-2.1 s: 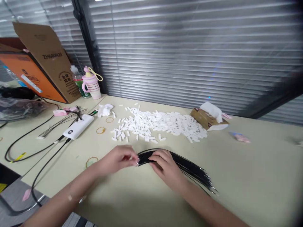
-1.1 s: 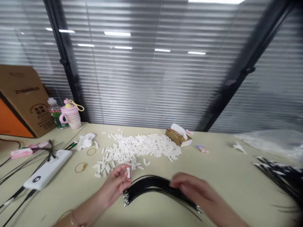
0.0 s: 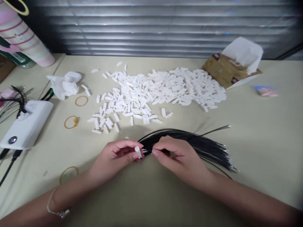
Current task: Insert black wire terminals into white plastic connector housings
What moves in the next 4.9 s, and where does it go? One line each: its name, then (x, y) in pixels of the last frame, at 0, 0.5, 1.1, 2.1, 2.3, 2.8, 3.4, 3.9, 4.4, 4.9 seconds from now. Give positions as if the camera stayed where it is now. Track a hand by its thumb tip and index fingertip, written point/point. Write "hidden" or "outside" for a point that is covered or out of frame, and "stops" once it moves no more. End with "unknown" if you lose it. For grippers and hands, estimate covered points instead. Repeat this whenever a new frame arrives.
white plastic connector housing: (138, 152) (140, 157) (141, 159) (141, 163) (140, 162) (141, 163) stops
small bunch of black wires: (187, 140) (184, 143) (182, 147) (181, 149) (181, 149) (181, 148) (179, 149) (179, 150) stops
left hand: (141, 155)/(144, 150) (142, 161)/(145, 154) (142, 162)/(145, 156) (144, 161)/(144, 157) (144, 161)/(143, 159) (145, 162)/(144, 162) (145, 162)/(144, 159) (145, 161)/(144, 159) (144, 163)/(145, 161) (145, 164)/(145, 161)
right hand: (154, 149)/(154, 159) (154, 153)/(153, 163) (155, 155)/(152, 166) (154, 157)/(154, 167) (156, 158)/(156, 169) (154, 156)/(154, 167) (155, 158)/(154, 166) (154, 157)/(154, 167) (154, 158)/(156, 170) (154, 159)/(152, 168)

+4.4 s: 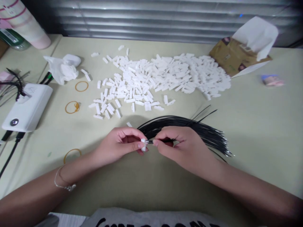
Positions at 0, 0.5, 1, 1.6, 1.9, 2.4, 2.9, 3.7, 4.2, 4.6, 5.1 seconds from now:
small bunch of black wires: (180, 132) (180, 133) (179, 135) (180, 137) stops
right hand: (155, 140)/(157, 151) (155, 141)/(153, 149) (156, 141)/(153, 147) (155, 140)/(154, 147) (156, 140)/(157, 146) (156, 141)/(158, 148) (156, 141)/(157, 151) (154, 142)/(155, 150) (155, 139)/(152, 143) (152, 144)/(147, 140) (157, 141)/(151, 139)

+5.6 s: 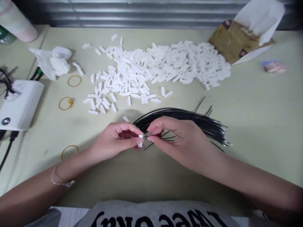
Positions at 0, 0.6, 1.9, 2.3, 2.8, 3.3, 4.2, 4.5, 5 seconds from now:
white plastic connector housing: (141, 141) (141, 141) (142, 144) (137, 131) (139, 135) (140, 139) (136, 131) (136, 131) (140, 139)
small bunch of black wires: (176, 129) (178, 129) (177, 129) (178, 125) (171, 121) (170, 122) (171, 117) (171, 115) (177, 123)
left hand: (145, 142)/(142, 138) (145, 141)/(143, 139) (144, 145)/(144, 142) (139, 129)/(136, 126) (142, 136)/(141, 132) (142, 138)/(141, 135) (139, 130)/(137, 126) (139, 129)/(137, 125) (145, 139)/(141, 137)
right hand: (152, 136)/(147, 135) (149, 135)/(148, 140) (148, 137)/(148, 145) (156, 148)/(154, 150) (155, 135)/(154, 138) (156, 132)/(155, 139) (164, 146)/(159, 150) (157, 139)/(157, 145) (161, 144)/(156, 146)

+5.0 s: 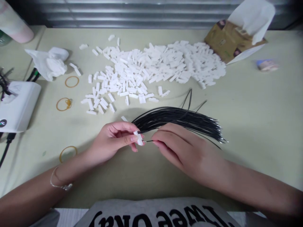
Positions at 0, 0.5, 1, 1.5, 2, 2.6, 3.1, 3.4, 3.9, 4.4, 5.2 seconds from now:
white plastic connector housing: (138, 138) (139, 139) (139, 138) (123, 120) (131, 127) (135, 132) (134, 132) (135, 132) (136, 133) (135, 134) (127, 124)
small bunch of black wires: (174, 122) (174, 121) (171, 119) (155, 102) (163, 109) (166, 112) (166, 112) (166, 112) (167, 112) (167, 112) (160, 106)
single black wire: hidden hidden hidden hidden (174, 122) (175, 123) (175, 123) (175, 123) (176, 124) (171, 121) (163, 115)
left hand: (143, 138)/(139, 136) (142, 139)/(140, 136) (144, 140)/(141, 136) (126, 119)/(123, 116) (133, 126)/(131, 124) (138, 131)/(136, 131) (138, 132)/(135, 130) (139, 132)/(136, 130) (140, 132)/(137, 132) (140, 133)/(137, 132) (131, 123)/(128, 121)
right hand: (159, 142)/(154, 145) (156, 140)/(154, 145) (151, 142)/(150, 147) (144, 132)/(143, 134) (154, 132)/(152, 136) (155, 132)/(154, 138) (156, 133)/(156, 139) (156, 133)/(155, 139) (155, 133)/(155, 139) (150, 134)/(149, 140) (142, 133)/(141, 134)

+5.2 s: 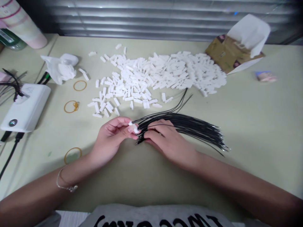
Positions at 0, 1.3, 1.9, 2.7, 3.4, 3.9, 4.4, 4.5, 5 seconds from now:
white plastic connector housing: (134, 128) (139, 135) (138, 135) (132, 127) (133, 127) (133, 128) (134, 130) stops
small bunch of black wires: (166, 112) (171, 116) (167, 118) (160, 114) (161, 114) (162, 114) (166, 115) (166, 114) (160, 115)
single black wire: (169, 121) (174, 123) (169, 124) (162, 116) (163, 115) (165, 115) hidden hidden hidden
single black wire: hidden (181, 130) (176, 128) (164, 117) (165, 117) (167, 117) hidden hidden hidden
pair of black wires: hidden hidden hidden hidden (183, 135) (184, 136) (193, 149) (190, 145) (182, 140)
left hand: (137, 127)/(134, 125) (144, 135)/(139, 132) (144, 135)/(139, 133) (136, 127)/(132, 124) (136, 127)/(132, 124) (137, 128)/(132, 125) (139, 130)/(133, 128) (140, 131)/(134, 128) (141, 131)/(137, 129)
right hand: (146, 137)/(145, 138) (154, 137)/(153, 140) (151, 139)/(150, 143) (145, 141)/(144, 144) (145, 140)/(150, 144) (145, 142)/(146, 146) (154, 135)/(153, 142) (152, 135)/(153, 143) (148, 132)/(152, 142)

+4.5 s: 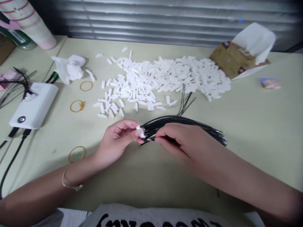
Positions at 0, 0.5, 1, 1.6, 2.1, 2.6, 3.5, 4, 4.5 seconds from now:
white plastic connector housing: (141, 132) (140, 133) (142, 134) (142, 136) (141, 135) (142, 135) (142, 135) stops
small bunch of black wires: (171, 117) (165, 117) (168, 118) (169, 119) (168, 119) (173, 117) stops
pair of black wires: (195, 149) (186, 143) (189, 144) (190, 146) (187, 147) (194, 150) (188, 156) (186, 159) (187, 159)
left hand: (145, 133)/(139, 130) (146, 133)/(142, 131) (147, 134)/(143, 132) (147, 136)/(144, 133) (146, 134)/(142, 132) (146, 135)/(147, 135) (147, 136)/(146, 134) (147, 139)/(145, 135) (147, 141)/(144, 135)
right hand: (156, 137)/(157, 146) (153, 134)/(156, 145) (156, 137)/(157, 144) (154, 139)/(155, 147) (151, 138)/(152, 147) (152, 137)/(149, 144) (151, 137)/(149, 147) (151, 138)/(149, 148) (154, 136)/(149, 145)

